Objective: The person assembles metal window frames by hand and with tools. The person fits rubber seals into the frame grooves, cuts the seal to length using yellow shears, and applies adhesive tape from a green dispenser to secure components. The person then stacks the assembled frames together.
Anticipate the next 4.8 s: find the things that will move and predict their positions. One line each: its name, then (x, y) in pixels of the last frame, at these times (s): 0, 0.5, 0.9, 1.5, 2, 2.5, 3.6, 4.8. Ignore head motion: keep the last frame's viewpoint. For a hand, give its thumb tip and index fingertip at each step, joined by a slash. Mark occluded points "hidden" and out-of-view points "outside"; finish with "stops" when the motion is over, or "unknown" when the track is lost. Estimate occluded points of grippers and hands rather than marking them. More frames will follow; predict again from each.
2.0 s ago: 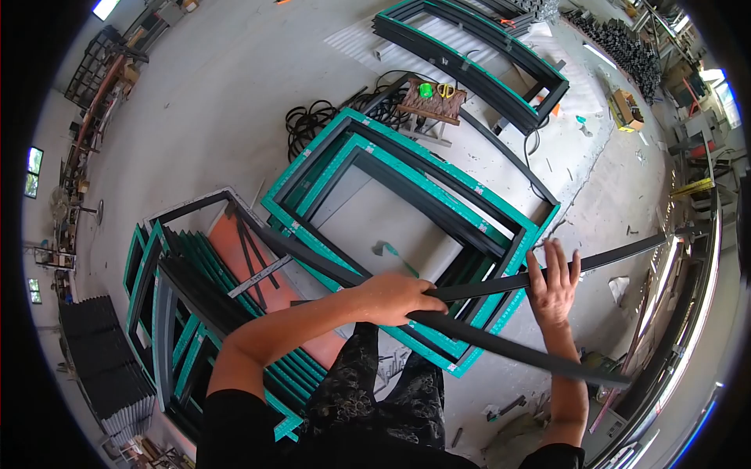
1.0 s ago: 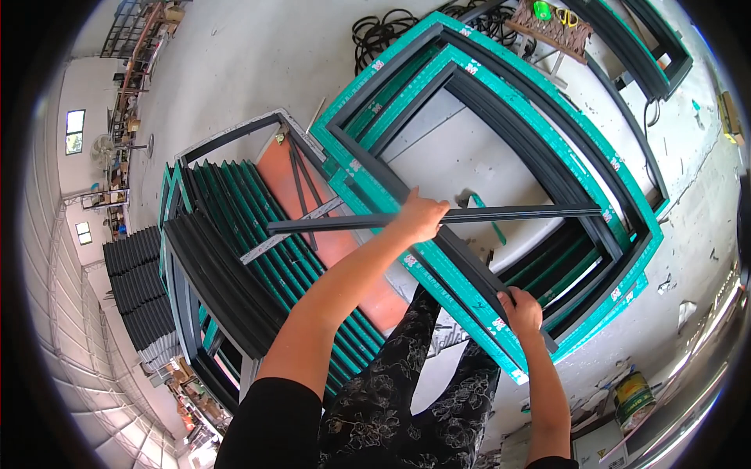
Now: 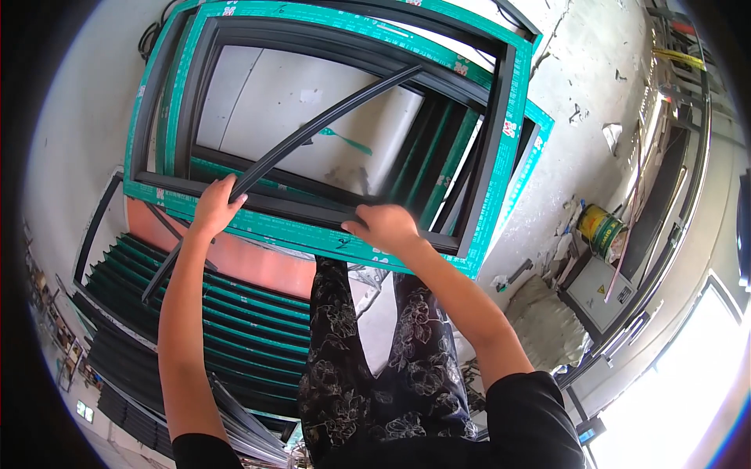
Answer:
green-filmed metal window frame: (329, 117) (322, 121) (315, 116) (298, 115) (317, 99) (317, 99) (317, 99) (307, 95)
long black seal strip: (299, 212) (295, 206) (286, 198) (274, 201) (283, 202) stops
long black seal strip: (268, 161) (266, 186) (276, 206) (276, 215) (290, 208) (441, 304) (698, 147) hidden
left hand: (244, 197)/(232, 187) (251, 206)/(246, 190) (256, 229)/(257, 189) (248, 228)/(248, 191) (238, 217)/(240, 198) (464, 327)/(476, 313) (667, 242)/(658, 233) (550, 27)/(542, 38)
right hand: (346, 226)/(370, 225) (377, 230)/(379, 225) (386, 231)/(392, 228) (383, 243)/(376, 223) (391, 230)/(396, 215) (478, 331)/(493, 304) (684, 242)/(691, 229) unknown

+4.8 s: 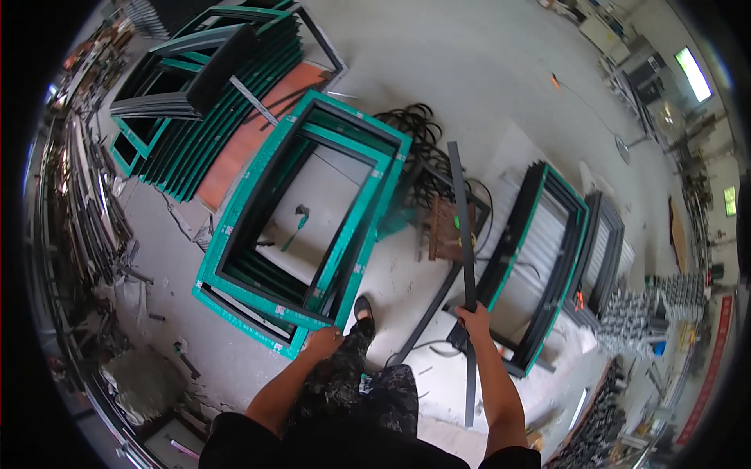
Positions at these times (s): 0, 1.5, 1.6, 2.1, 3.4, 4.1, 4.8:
green-filmed metal window frame: (307, 211) (328, 215) (325, 223) (299, 220) (308, 228) stops
long black seal strip: (469, 281) (425, 156) (425, 160) (403, 198) (303, 239) (308, 223) (313, 253)
left hand: (343, 339)/(336, 337) (312, 328)/(319, 340) (309, 331)/(315, 343) (245, 321)/(246, 335) (291, 261)/(285, 259) (328, 228)/(308, 216) (298, 283)/(290, 286)
right hand: (456, 306)/(460, 307) (411, 157)/(416, 161) (411, 153)/(416, 158) (390, 184)/(394, 187) (329, 210)/(330, 206) (360, 198)/(364, 192) (327, 234)/(328, 225)

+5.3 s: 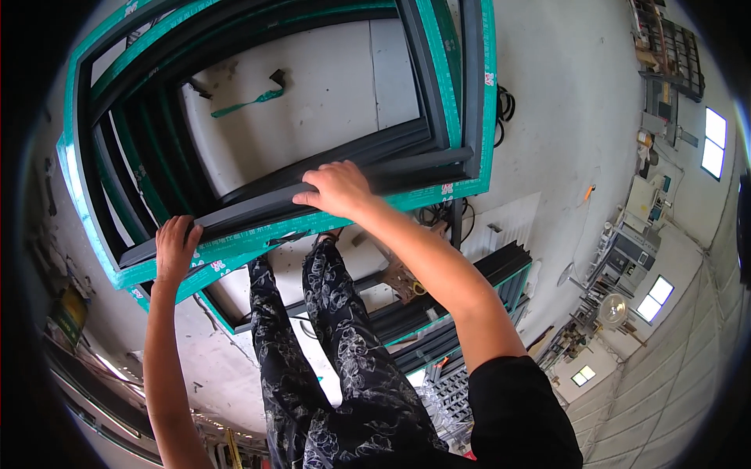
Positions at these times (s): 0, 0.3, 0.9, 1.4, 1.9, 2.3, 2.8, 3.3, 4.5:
long black seal strip: (293, 195) (295, 201) (301, 202) (303, 203) (305, 203) (301, 207) (297, 199) (282, 207) (261, 217)
left hand: (197, 228)/(189, 219) (196, 231)/(189, 223) (195, 234)/(190, 227) (217, 227)/(212, 217) (216, 224)/(213, 217) (229, 261)/(213, 214) (226, 254)/(212, 205) (225, 252)/(215, 211) (230, 245)/(212, 217)
right hand: (297, 201)/(316, 188) (299, 209)/(312, 193) (369, 225)/(372, 175) (365, 217)/(370, 175) (411, 183)/(415, 172) (409, 189)/(414, 176) (411, 169)/(413, 162) (411, 183)/(414, 177) (413, 192)/(411, 185)

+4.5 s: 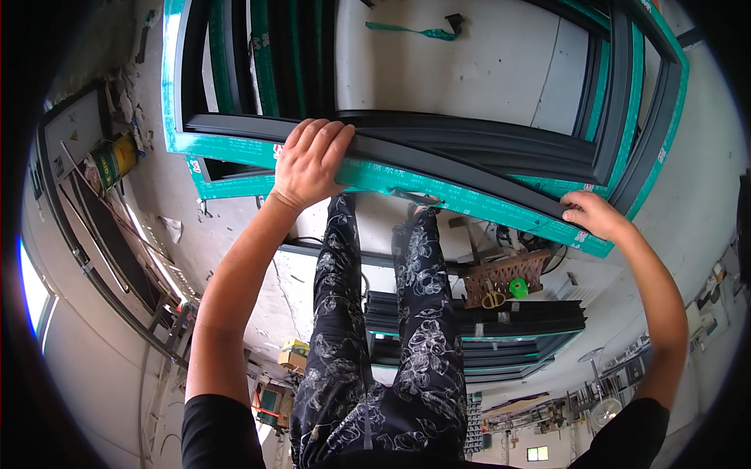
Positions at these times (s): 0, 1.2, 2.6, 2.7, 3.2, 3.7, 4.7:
long black seal strip: (399, 155) (417, 164) (423, 147) (422, 148) (438, 151) stops
left hand: (352, 168)/(350, 125) (302, 160)/(314, 118) (251, 167)/(261, 118) (250, 168)/(259, 120) (205, 100)/(191, 75) (239, 56)/(192, 35) (243, 87)/(227, 59)
right hand: (564, 217)/(563, 208) (521, 215)/(541, 190) (363, 181)/(359, 123) (363, 184)/(362, 128) (330, 188)/(331, 129) (225, 167)/(239, 129) (471, 216)/(505, 175)

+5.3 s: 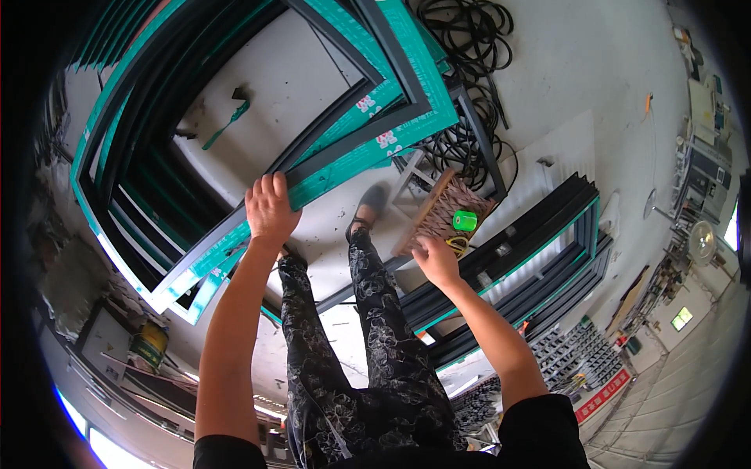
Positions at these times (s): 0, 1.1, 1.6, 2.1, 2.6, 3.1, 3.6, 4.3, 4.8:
green-filmed metal window frame: (252, 111) (255, 125) (234, 141) (234, 141) (234, 141) (234, 141) (234, 141) (235, 125) (234, 123)
yellow-handled shears: (454, 245) (454, 248) (335, 294) (290, 275) (292, 265) (294, 264) (292, 240) (270, 153) (270, 151)
left hand: (294, 207)/(280, 177) (242, 268)/(222, 253) (248, 251)/(247, 249) (265, 230)/(262, 234) (258, 232)/(243, 221) (255, 235)/(259, 229) (262, 237)/(251, 219) (256, 237)/(252, 237) (265, 225)/(260, 219)
right hand: (414, 250)/(421, 238) (457, 246)/(458, 238) (327, 303)/(328, 279) (290, 288)/(285, 272) (295, 274)/(286, 262) (295, 269)/(286, 261) (284, 252)/(298, 226) (278, 155)/(279, 139) (280, 156)/(281, 140)

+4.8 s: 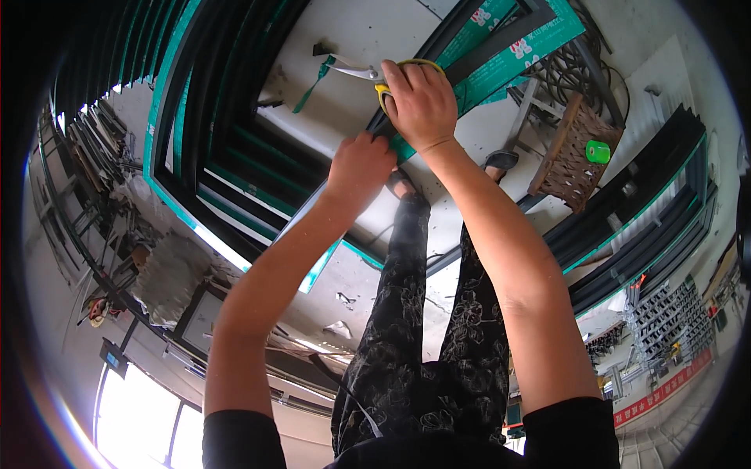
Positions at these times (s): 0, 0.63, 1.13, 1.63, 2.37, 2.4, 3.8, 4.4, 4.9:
green-filmed metal window frame: (323, 73) (329, 69) (330, 68) (335, 82) (335, 82) (335, 82) (335, 82) (351, 65) (386, 89)
yellow-handled shears: (381, 77) (382, 81) (381, 80) (460, 194) (426, 232) (421, 241) (574, 193) (557, 180) (557, 180)
green tape roll: (597, 152) (597, 152) (597, 152) (597, 152) (597, 152) (597, 152) (597, 152) (602, 135) (576, 156)
scrap of green protective film: hidden hidden hidden (372, 179) (300, 203) (297, 208) hidden hidden hidden
left hand: (385, 171)/(379, 164) (379, 171)/(374, 173) (383, 170)/(377, 168) (384, 174)/(376, 172) (313, 216)/(310, 227) (309, 224)/(307, 235) (397, 268)/(396, 261) (366, 183)/(342, 150) (415, 209)/(396, 181)
right hand: (393, 86)/(390, 66) (389, 85)/(386, 67) (388, 87)/(386, 67) (450, 210)/(440, 190) (417, 234)/(407, 226) (413, 244)/(402, 236) (566, 191)/(576, 190) (589, 135)/(606, 133) (569, 166)/(576, 153)

